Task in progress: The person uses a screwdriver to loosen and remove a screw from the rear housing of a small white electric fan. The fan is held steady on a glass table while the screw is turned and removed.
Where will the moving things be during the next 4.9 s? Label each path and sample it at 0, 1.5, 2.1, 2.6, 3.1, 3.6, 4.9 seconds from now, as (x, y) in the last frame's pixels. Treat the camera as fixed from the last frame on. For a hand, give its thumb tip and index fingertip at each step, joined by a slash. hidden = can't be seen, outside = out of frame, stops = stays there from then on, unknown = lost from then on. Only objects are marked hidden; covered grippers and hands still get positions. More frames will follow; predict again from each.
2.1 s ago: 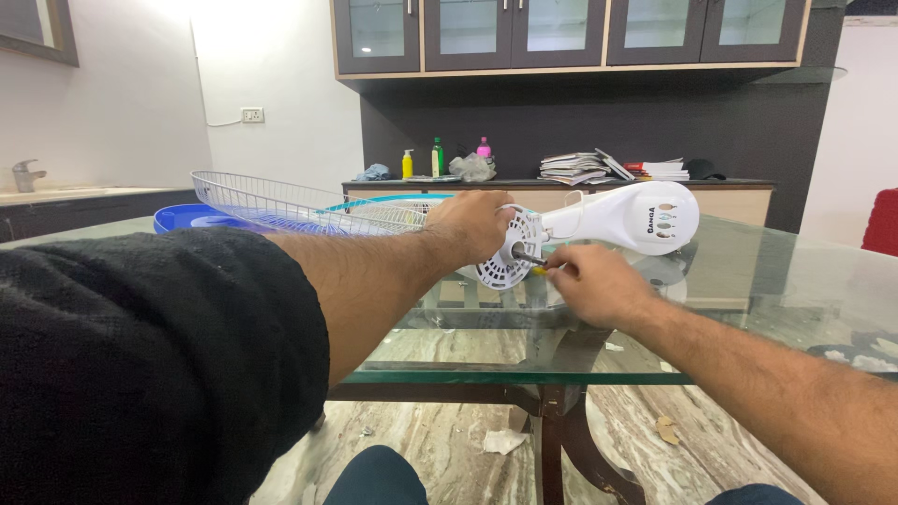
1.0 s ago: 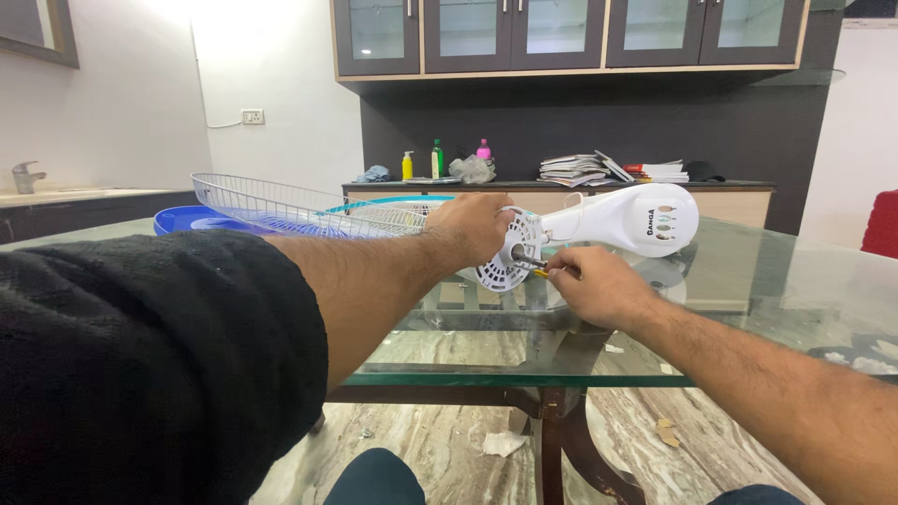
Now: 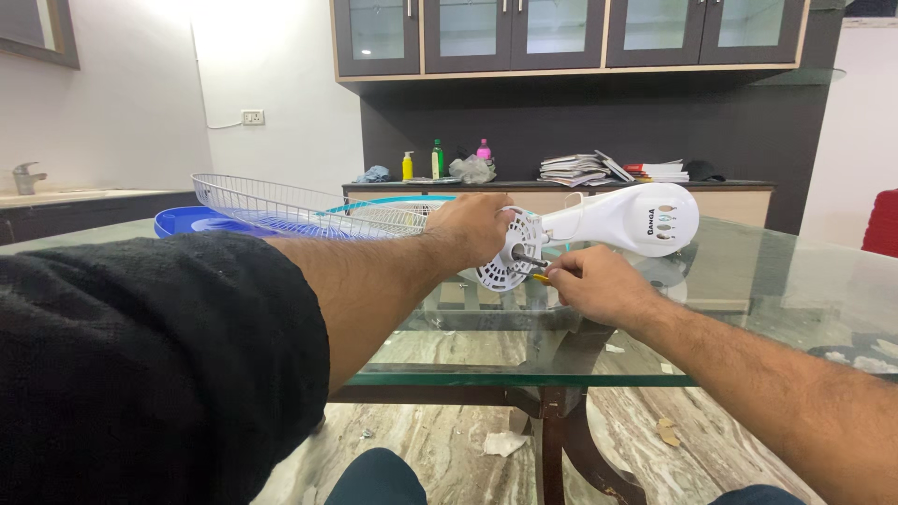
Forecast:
yellow-handled screwdriver: (540, 278) (537, 278) (540, 275) (540, 276) (524, 257) (523, 258) (621, 233)
right hand: (555, 275)/(553, 288) (548, 284)/(549, 291) (552, 292)/(547, 276) (529, 292)/(539, 284) (509, 269)/(518, 276) (512, 275)/(516, 265) (604, 249)/(592, 256)

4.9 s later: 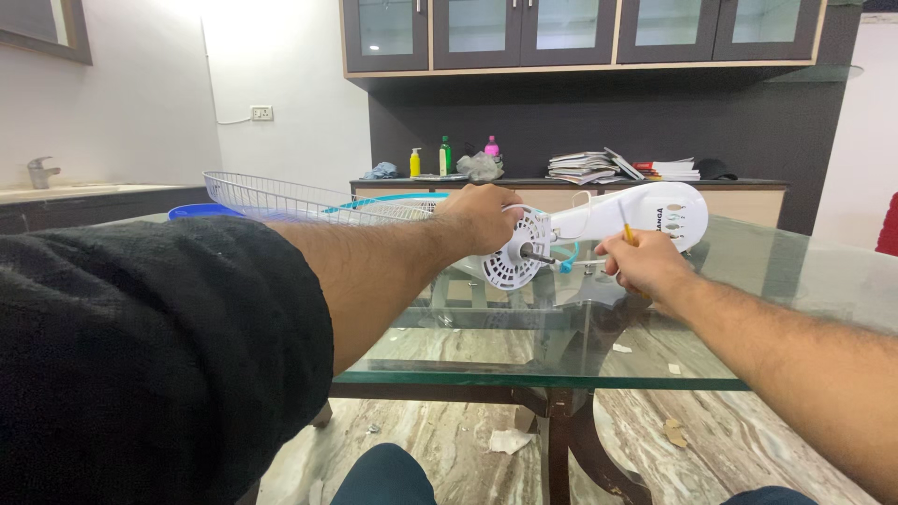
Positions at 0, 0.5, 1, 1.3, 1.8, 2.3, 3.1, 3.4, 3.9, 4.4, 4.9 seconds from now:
white electric fan body: (584, 222) (583, 225) (579, 224) (583, 222) (580, 224) (580, 217) (590, 236) (591, 235) (559, 241) stops
yellow-handled screwdriver: (629, 233) (614, 243) (589, 242) (550, 249) (550, 248) (574, 241) (537, 260) (580, 236) (601, 208) (670, 159) (701, 200)
left hand: (519, 213)/(517, 211) (503, 202)/(501, 207) (467, 219)/(468, 210) (489, 210)/(481, 203) (445, 215)/(444, 212) (512, 215)/(473, 218) (462, 222)/(447, 218) (504, 221)/(480, 191) (471, 251)/(451, 209) (458, 250)/(442, 204) (460, 225)/(432, 221)
right hand: (611, 249)/(599, 255) (596, 250)/(589, 266) (567, 238)/(563, 266) (525, 252)/(536, 274) (528, 254)/(534, 280) (554, 245)/(559, 269) (516, 262)/(523, 290) (561, 231)/(558, 265) (582, 213)/(587, 235) (643, 165)/(648, 172) (665, 216)/(695, 241)

